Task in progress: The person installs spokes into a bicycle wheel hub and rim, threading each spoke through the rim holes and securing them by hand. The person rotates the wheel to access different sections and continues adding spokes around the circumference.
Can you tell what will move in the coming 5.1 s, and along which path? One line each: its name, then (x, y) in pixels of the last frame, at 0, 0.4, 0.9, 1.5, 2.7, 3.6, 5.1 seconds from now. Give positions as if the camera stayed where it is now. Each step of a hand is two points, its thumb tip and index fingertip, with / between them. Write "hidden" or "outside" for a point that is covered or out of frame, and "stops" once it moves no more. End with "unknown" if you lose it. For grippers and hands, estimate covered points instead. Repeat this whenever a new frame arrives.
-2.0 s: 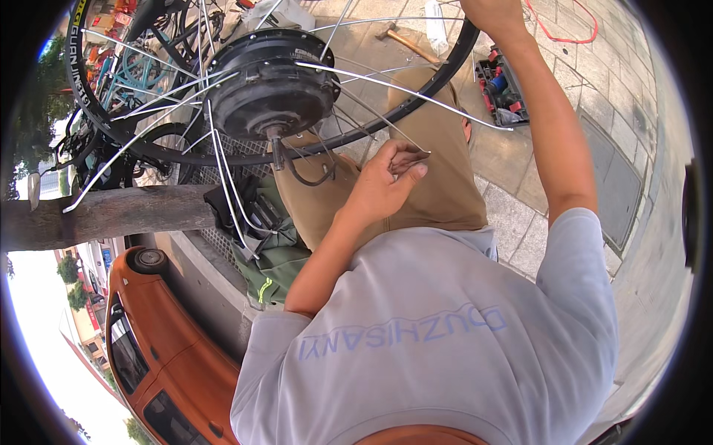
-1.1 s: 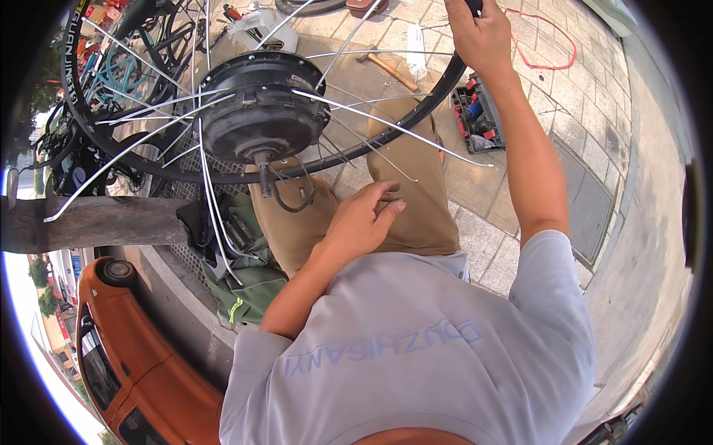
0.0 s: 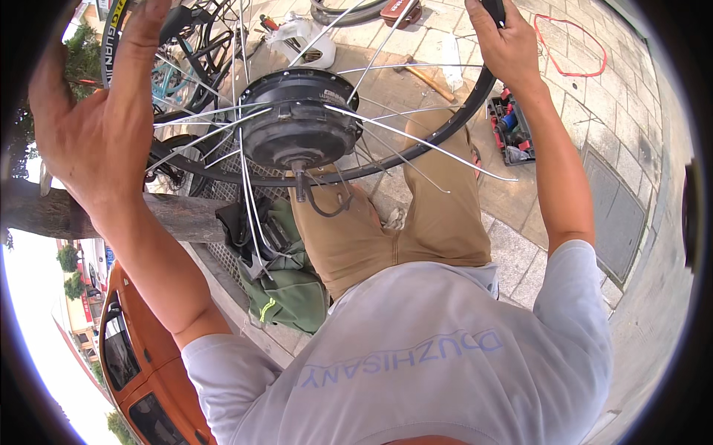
black bicycle wheel with hub motor: (301, 117) (301, 100) (302, 101) (286, 107) (284, 122) (271, 124) (222, 159)
right hand: (474, 4)/(484, 16) (469, 0)/(482, 13) (486, 52)/(485, 46) (397, 107)/(406, 105) (354, 85)/(348, 82) (489, 135)/(485, 143) (457, 142)/(454, 136)

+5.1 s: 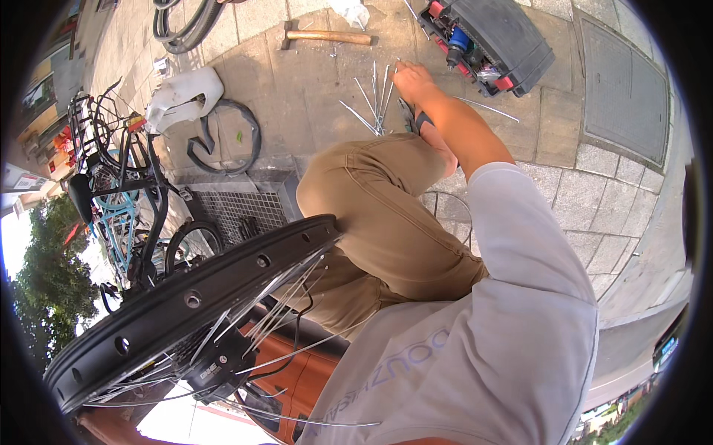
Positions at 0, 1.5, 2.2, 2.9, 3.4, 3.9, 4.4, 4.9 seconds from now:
black bicycle wheel with hub motor: (214, 354) (197, 298) (177, 256) (171, 282) (171, 280) (167, 273) (165, 274) (172, 279)
silver metal spoke: (389, 95) (474, 299) (350, 324) (298, 337) (264, 332) (261, 345) (259, 348) (285, 341)
right hand: (405, 87)/(397, 80) (476, 312)/(479, 293) (400, 348)/(405, 337) (340, 370)/(342, 356) (305, 368)/(309, 354) (289, 380)/(293, 369) (287, 383)/(292, 372) (316, 374)/(319, 361)

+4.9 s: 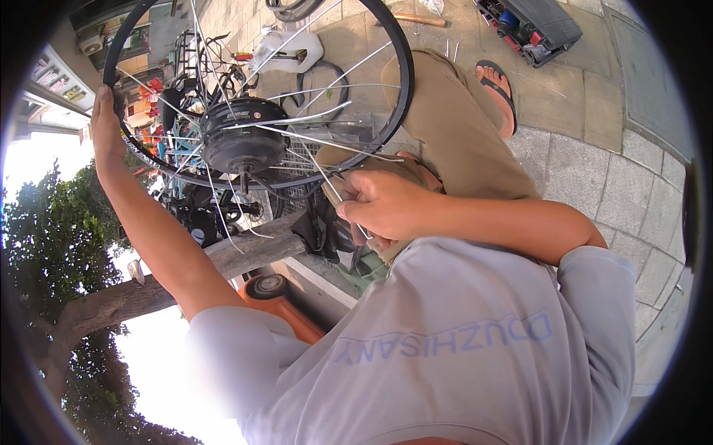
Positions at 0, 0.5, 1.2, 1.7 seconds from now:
black bicycle wheel with hub motor: (245, 135) (255, 134) (264, 148) (264, 151)
silver metal spoke: (326, 180) (479, 142) outside hidden
left hand: (105, 85)/(117, 83) (104, 85)/(119, 82) (95, 111)/(102, 107) (88, 121)/(92, 116)
right hand: (343, 211)/(350, 212) (538, 188)/(533, 182) outside outside

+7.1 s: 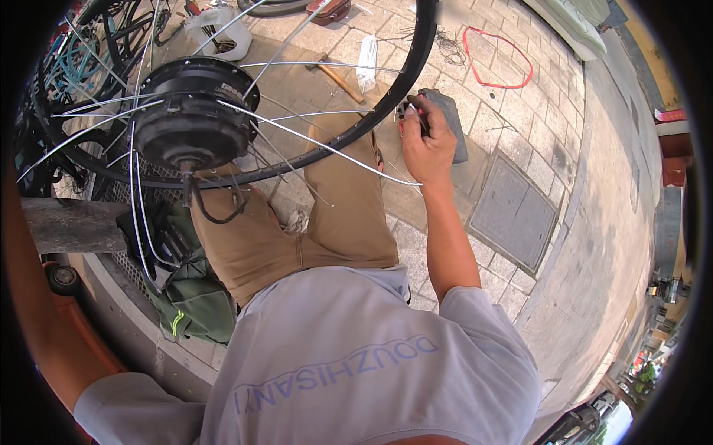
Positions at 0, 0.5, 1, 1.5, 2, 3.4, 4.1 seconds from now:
black bicycle wheel with hub motor: hidden hidden (140, 163) (141, 151) (141, 149) (160, 153) (167, 152)
silver metal spoke: hidden hidden (272, 71) (260, 67) (248, 70) (229, 86) (238, 80)
right hand: (411, 115)/(413, 102) (419, 39)/(404, 44) (333, 25)/(318, 31) (306, 21)/(294, 34) (279, 30)/(269, 45) (245, 38)/(236, 49) (254, 34)/(247, 48)

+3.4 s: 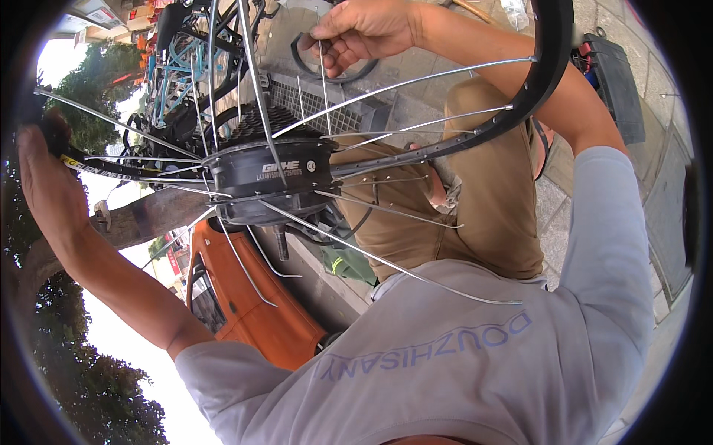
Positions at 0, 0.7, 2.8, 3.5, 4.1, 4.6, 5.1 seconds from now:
black bicycle wheel with hub motor: (273, 180) (276, 183) (273, 149) stops
silver metal spoke: (325, 89) (329, 84) (323, 89) (333, 104) (346, 141) stops
left hand: (30, 130)/(45, 113) (33, 128)/(32, 119) (35, 120)/(38, 107) (36, 118)/(52, 100) (36, 116)/(39, 104) (37, 116)/(48, 99) (35, 118)/(46, 100)
right hand: (315, 29)/(312, 45) (319, 25)/(321, 44) (304, 43)/(310, 58) (316, 61)/(323, 73) (315, 61)/(327, 80) (309, 55)/(307, 68) (301, 58)/(309, 71)

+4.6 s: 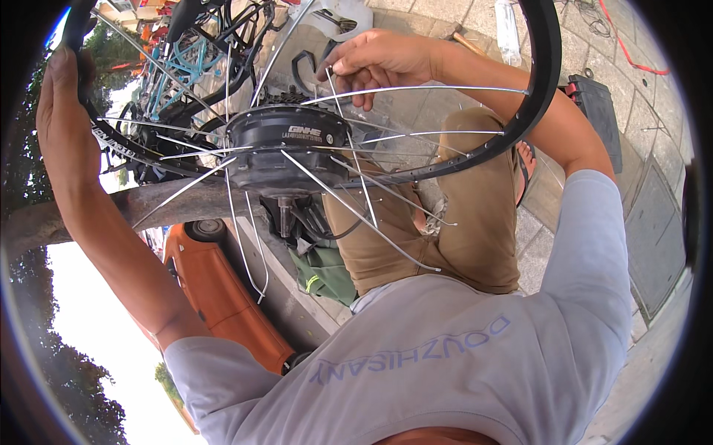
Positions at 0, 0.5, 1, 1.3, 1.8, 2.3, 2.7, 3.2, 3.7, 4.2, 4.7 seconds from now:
black bicycle wheel with hub motor: (287, 149) (288, 151) (287, 153) (292, 146) (282, 174) (294, 145) (291, 146) (296, 142) (294, 153) (291, 151) (296, 159)
silver metal spoke: (352, 147) (353, 150) (364, 196) (373, 204) (383, 217) (372, 217) (413, 164) (426, 163) (405, 169) (416, 170) (397, 174)
right hand: (332, 69)/(325, 81) (328, 70)/(328, 84) (347, 112)/(364, 127) (526, 34)/(508, 44) (396, 209)/(405, 213) (368, 249)/(390, 251) (461, 214)/(464, 213) (499, 206)/(521, 201) (413, 158)/(394, 143) (408, 158)/(374, 146) (402, 155)/(397, 172)

